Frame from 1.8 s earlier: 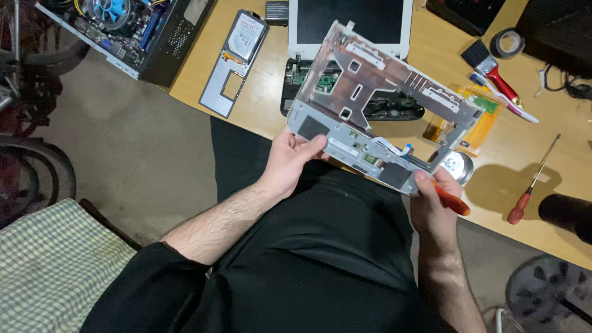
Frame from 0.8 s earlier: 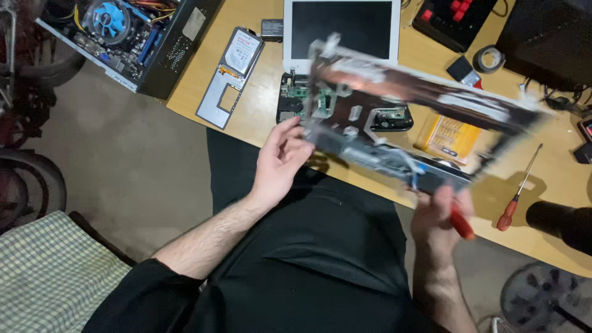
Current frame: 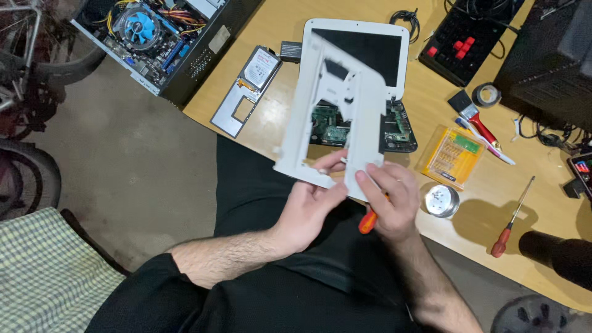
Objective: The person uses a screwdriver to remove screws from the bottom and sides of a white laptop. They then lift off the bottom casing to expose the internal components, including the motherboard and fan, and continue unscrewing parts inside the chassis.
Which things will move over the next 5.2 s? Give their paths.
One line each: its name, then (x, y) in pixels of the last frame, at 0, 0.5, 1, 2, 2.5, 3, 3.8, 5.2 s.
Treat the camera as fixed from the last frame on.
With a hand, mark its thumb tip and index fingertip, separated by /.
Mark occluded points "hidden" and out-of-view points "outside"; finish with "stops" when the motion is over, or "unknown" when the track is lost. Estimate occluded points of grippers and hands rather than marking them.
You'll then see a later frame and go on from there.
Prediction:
white laptop top cover: (335, 118) (365, 116) (344, 82) outside outside (191, 13) (191, 13) hidden
orange and red handled screwdriver: (370, 219) (415, 191) (381, 157) (350, 174) (349, 177) (450, 184) (404, 189) (390, 195)
opened white laptop: (384, 97) (384, 97) (384, 97) (384, 97) (384, 97) (341, 65) (348, 97) (346, 111)
left hand: (346, 189)/(345, 156) (310, 188)/(331, 158) (292, 159)/(299, 153) (199, 32)/(201, 36) (194, 35)/(179, 34) (287, 127)/(285, 124) (286, 156)/(286, 139) (363, 152)/(358, 121)
right hand: (360, 199)/(359, 180) (396, 168)/(383, 156) (358, 141)/(356, 131) (319, 169)/(319, 179) (316, 173)/(318, 180) (429, 167)/(432, 177) (387, 178)/(387, 171) (372, 191)/(382, 182)

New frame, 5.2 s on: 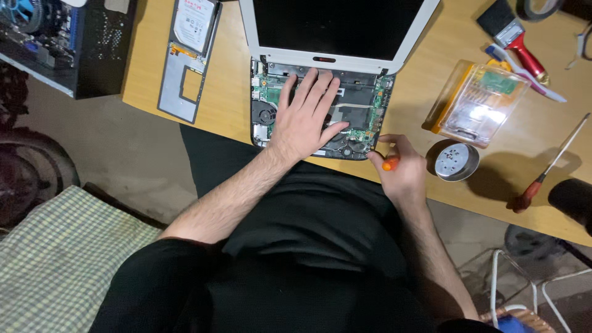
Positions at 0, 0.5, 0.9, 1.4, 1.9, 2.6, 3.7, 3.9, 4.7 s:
orange and red handled screwdriver: (391, 163) (381, 122) (362, 107) (358, 106) (358, 105) (361, 106) (360, 105) (361, 105) (415, 121)
right hand: (370, 159)/(381, 147) (358, 106)/(373, 103) (346, 93)/(361, 100) (344, 92)/(358, 99) (344, 90)/(356, 101) (346, 92)/(357, 102) (346, 92)/(360, 97) (346, 92)/(360, 98) (394, 106)/(405, 110)

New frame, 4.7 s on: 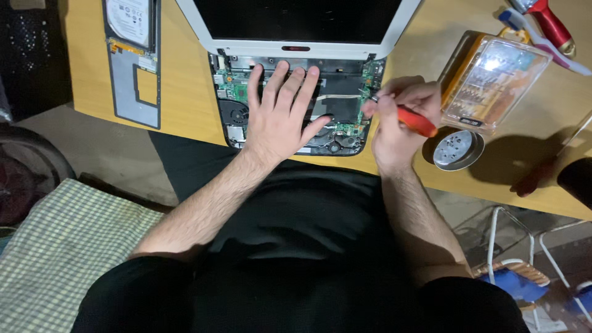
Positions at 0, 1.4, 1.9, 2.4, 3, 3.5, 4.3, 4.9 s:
orange and red handled screwdriver: (410, 117) (355, 83) (352, 84) (350, 85) (339, 77) (338, 70) (337, 59) (335, 74)
right hand: (384, 99)/(398, 105) (333, 78)/(362, 75) (332, 79)/(361, 83) (331, 80)/(359, 85) (328, 78)/(344, 73) (329, 73)/(330, 72) (321, 74)/(331, 45) (325, 81)/(327, 64)

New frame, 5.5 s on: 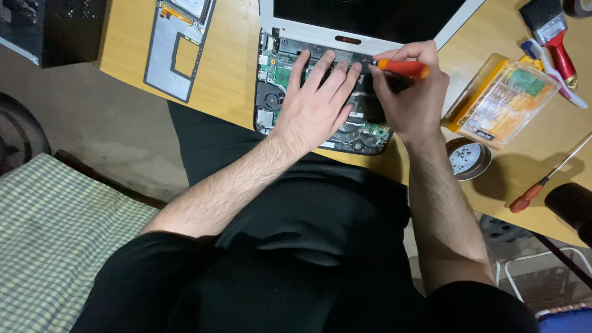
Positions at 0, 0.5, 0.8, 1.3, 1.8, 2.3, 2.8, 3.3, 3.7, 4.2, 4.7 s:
orange and red handled screwdriver: (399, 68) (415, 75) (427, 72) (418, 77) (415, 81) (413, 83) (410, 83) (413, 82) (415, 83) (415, 83) (405, 86)
left hand: (354, 109)/(356, 67) (356, 83)/(357, 63) (354, 85)/(361, 62) (354, 92)/(364, 61) stops
right hand: (370, 70)/(395, 60) (384, 74)/(410, 67) (392, 72)/(416, 64) (387, 75)/(416, 71) (383, 77)/(411, 74) (382, 79)/(410, 76) (382, 79)/(408, 77) (385, 77)/(421, 78) (386, 78)/(421, 76) (385, 77)/(414, 75) (383, 80)/(386, 74)

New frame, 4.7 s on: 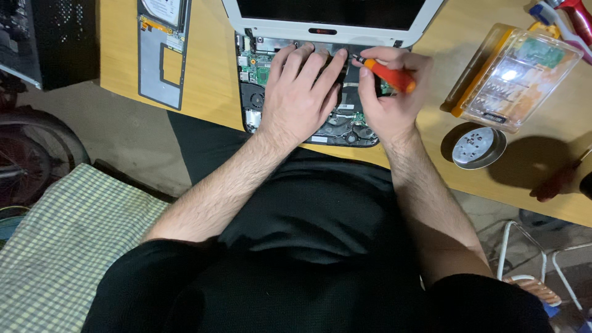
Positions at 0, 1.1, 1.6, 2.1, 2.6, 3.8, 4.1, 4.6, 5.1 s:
orange and red handled screwdriver: (386, 73) (388, 71) (388, 71) (388, 71) (388, 71) (389, 71) (396, 69) (386, 61) (383, 64)
right hand: (362, 69)/(365, 62) (364, 69)/(390, 62) (364, 68)/(392, 63) (364, 69)/(391, 62) (365, 68)/(393, 66) (366, 68)/(394, 65) (370, 67)/(397, 58) (361, 61)/(383, 52) (360, 63)/(386, 57)

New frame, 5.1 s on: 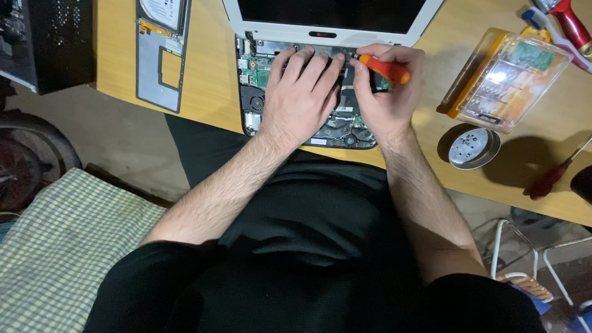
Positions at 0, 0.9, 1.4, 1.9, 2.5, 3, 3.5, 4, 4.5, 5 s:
orange and red handled screwdriver: (381, 68) (381, 68) (379, 70) (378, 71) (376, 69) (384, 73) (375, 76) (374, 74) (389, 76) (431, 80)
left hand: (337, 86)/(340, 58) (336, 85)/(340, 59) (337, 85)/(342, 57) (332, 86)/(341, 57) (332, 86)/(342, 58) (337, 88)/(342, 59) (337, 89)/(339, 61) (335, 72)/(332, 57) (343, 57)/(338, 55) (302, 108)/(300, 107)
right hand: (359, 67)/(385, 61) (358, 67)/(382, 63) (358, 67)/(379, 65) (359, 68)/(372, 69) (354, 66)/(371, 63) (357, 67)/(377, 69) (350, 68)/(370, 67) (350, 69)/(370, 66) (360, 68)/(384, 66) (403, 72)/(429, 72)

